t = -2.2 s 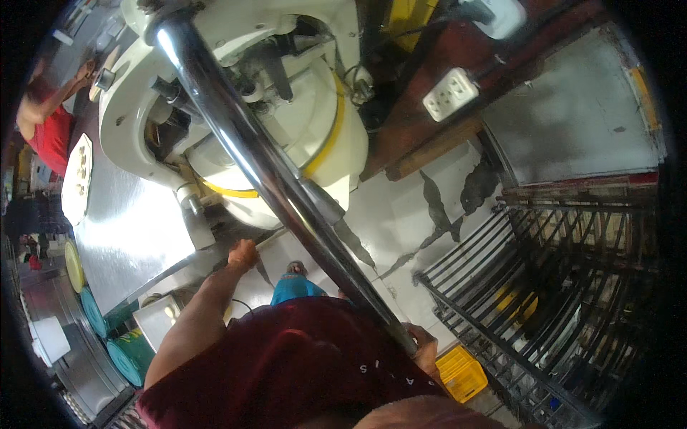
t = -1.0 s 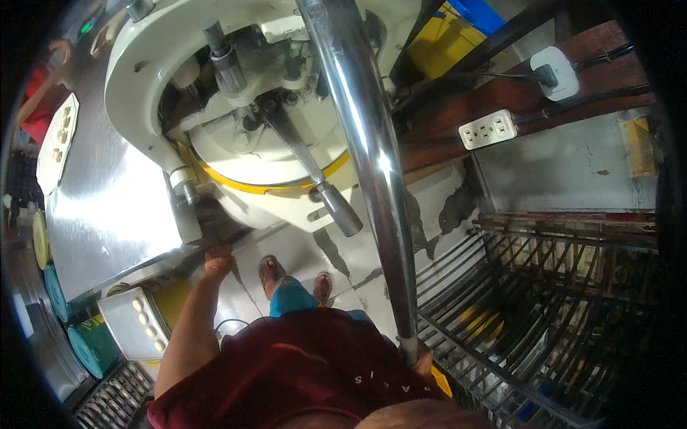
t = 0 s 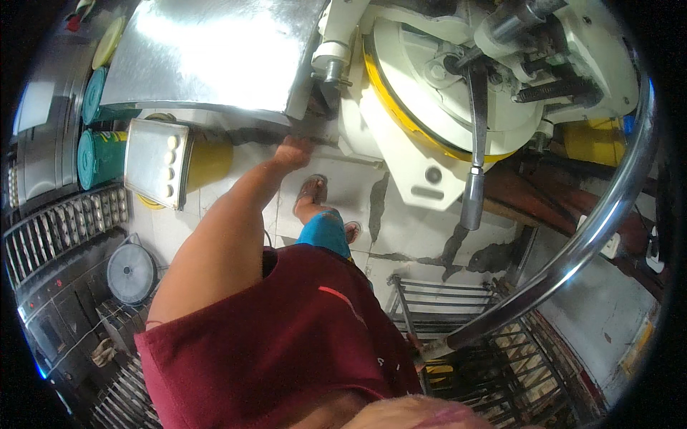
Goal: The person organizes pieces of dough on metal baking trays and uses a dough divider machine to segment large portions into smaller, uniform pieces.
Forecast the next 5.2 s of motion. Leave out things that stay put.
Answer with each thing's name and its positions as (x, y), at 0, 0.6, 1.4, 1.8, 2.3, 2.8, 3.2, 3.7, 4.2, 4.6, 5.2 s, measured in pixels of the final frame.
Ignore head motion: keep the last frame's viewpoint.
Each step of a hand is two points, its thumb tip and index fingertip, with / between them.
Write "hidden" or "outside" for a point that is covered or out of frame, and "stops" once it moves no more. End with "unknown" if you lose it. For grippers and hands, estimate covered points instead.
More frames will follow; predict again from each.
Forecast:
long chrome lever: (588, 241) (538, 212) (601, 205) (606, 200) (587, 210) (573, 287) (570, 249) (516, 188) (572, 275) hidden hidden
left hand: (307, 153)/(308, 149) (303, 154)/(305, 147) (314, 151)/(314, 147) (319, 154)/(321, 149) (313, 161)/(318, 150) (318, 164)/(318, 149) (318, 137)/(313, 136) (349, 135)/(348, 136) (336, 211)/(339, 198) (262, 97)/(258, 90) (253, 81)/(249, 72)
right hand: (402, 337)/(408, 331) (393, 342)/(397, 338) (422, 314)/(432, 307) (428, 300)/(437, 294) (419, 308)/(429, 302) (405, 348)/(415, 342) (396, 347)/(407, 338) (392, 339)/(403, 332) (422, 407)/(428, 404) unknown

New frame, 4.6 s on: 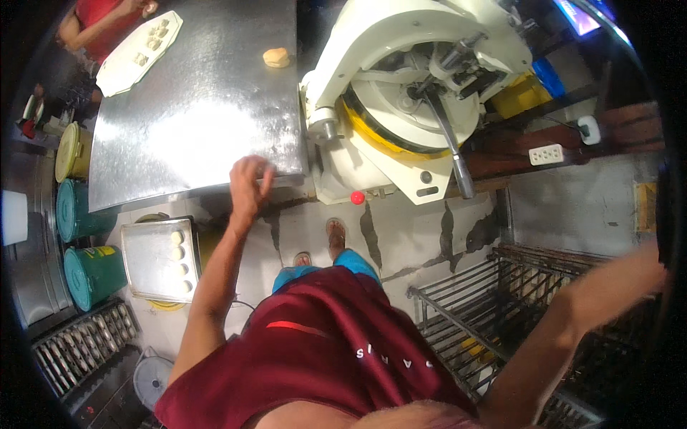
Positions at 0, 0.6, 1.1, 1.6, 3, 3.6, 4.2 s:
white octagonal divider plate: (406, 150) (406, 150) (406, 150) (402, 146) (252, 223) (154, 177) (137, 162)
left hand: (269, 169)/(264, 163) (254, 158)/(247, 151) (258, 150)/(247, 146) (337, 312)/(323, 305) (188, 258)/(199, 239) (143, 255)/(150, 242) (114, 225)/(113, 224)
right hand: (625, 252)/(627, 237) outside (548, 182)/(539, 171) (442, 179)/(433, 182) (384, 222)/(375, 224) (240, 133)/(248, 116) (188, 157)/(183, 135)

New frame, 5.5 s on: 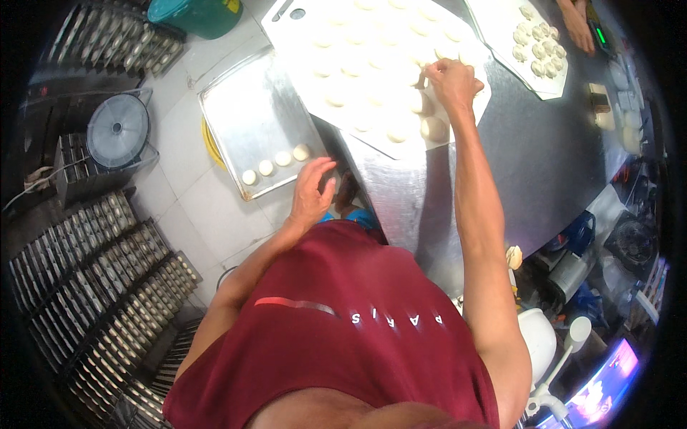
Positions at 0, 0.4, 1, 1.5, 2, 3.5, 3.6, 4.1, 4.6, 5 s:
round dough ball: (421, 75) (421, 75) (427, 61) (439, 77) (385, 135) (237, 152) stops
round dough ball: hidden hidden hidden hidden (459, 126) (263, 140) stops
round dough ball: hidden hidden hidden hidden hidden hidden (234, 144) (233, 129) stops
small dough scrap: hidden hidden (447, 62) (501, 104) (547, 121) hidden hidden hidden hidden hidden
left hand: (332, 182)/(333, 166) (366, 198)/(367, 193) (430, 67)/(426, 51) (443, 86)/(442, 71) (396, 139)/(389, 123) (246, 150)/(241, 141) (241, 146)/(236, 137) (247, 141)/(236, 123) (263, 173)/(250, 149) (258, 171)/(249, 152)
right hand: (429, 69)/(434, 73) (475, 80)/(480, 77) (446, 66)/(449, 70) (504, 102)/(499, 99) (460, 111)/(468, 105) (276, 138)/(281, 126) (283, 135)/(291, 124) (293, 149)/(292, 127) (265, 172)/(268, 142) (258, 167)/(261, 140)

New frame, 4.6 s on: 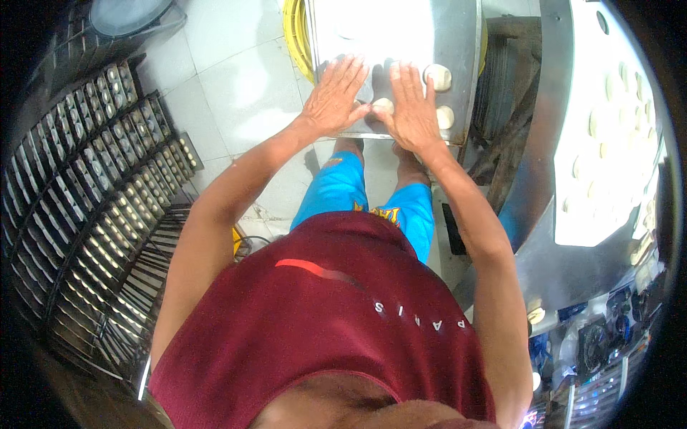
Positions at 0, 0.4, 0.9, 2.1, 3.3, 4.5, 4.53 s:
round dough ball: hidden hidden (592, 165) (406, 39) (399, 31) stops
round dough ball: hidden hidden (590, 182) (445, 50) (444, 43) stops
left hand: (370, 107)/(365, 65) (360, 99)/(357, 66) (575, 156)/(589, 138) (408, 38)/(404, 23) (380, 31)/outside (601, 45)/(593, 25) (601, 42)/(594, 23)
right hand: (375, 109)/(398, 70) (374, 103)/(398, 68) (591, 178)/(601, 175) (444, 53)/(459, 44) (381, 29)/outside (616, 142)/(615, 146) (617, 142)/(616, 144)

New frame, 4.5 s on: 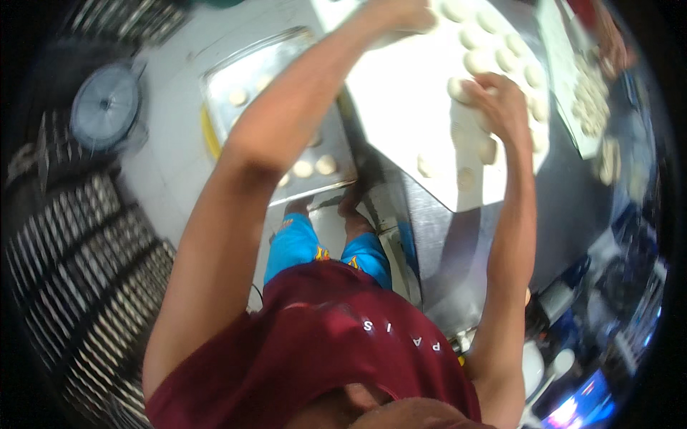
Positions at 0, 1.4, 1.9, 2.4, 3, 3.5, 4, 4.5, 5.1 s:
metal baking tray: (279, 116) (279, 116) (279, 116) (279, 116) (279, 116) (279, 116) (278, 133) (267, 148) (267, 148)
round dough ball: (426, 19) (283, 61) stops
round dough ball: (460, 90) (302, 54) stops
left hand: (407, 15)/(401, 5) (272, 61)/(268, 46) (277, 85)/(269, 59) (265, 116)/(255, 90) (260, 187)/(244, 173) (259, 193)/(248, 180) (265, 194)/(255, 182) (291, 194)/(269, 175) (278, 206)/(259, 187)
right hand: (470, 84)/(480, 88) (296, 54)/(302, 38) (286, 80)/(297, 51) (297, 104)/(312, 73) (272, 143)/(276, 110) (281, 147)/(284, 113) (342, 154)/(359, 134) (324, 176)/(327, 150) (293, 202)/(286, 174)

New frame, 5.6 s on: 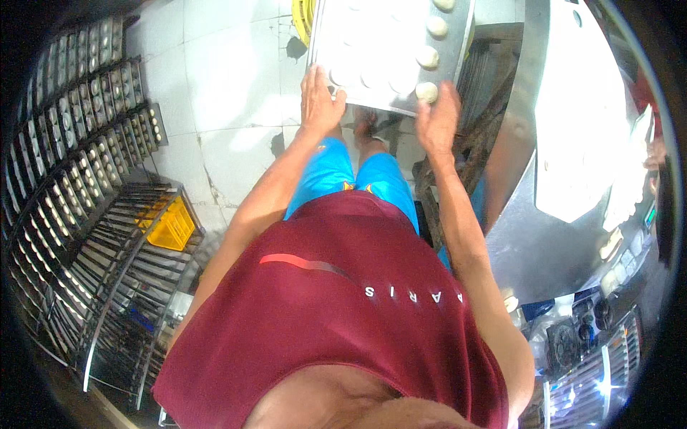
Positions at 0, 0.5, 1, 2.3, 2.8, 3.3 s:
metal baking tray: (389, 34) (401, 48) (220, 124) (87, 257) (77, 319) (75, 323)
left hand: (339, 90)/(319, 65) (324, 63)/(320, 73) (200, 173)/(217, 156) (142, 282)/(135, 266) (117, 325)/(108, 313) (93, 334)/(87, 325)
right hand: (415, 101)/(438, 84) (472, 118)/(460, 124) (418, 128)/(411, 128) (51, 168)/(56, 157) (57, 255)/(55, 243) (59, 297)/(59, 294)

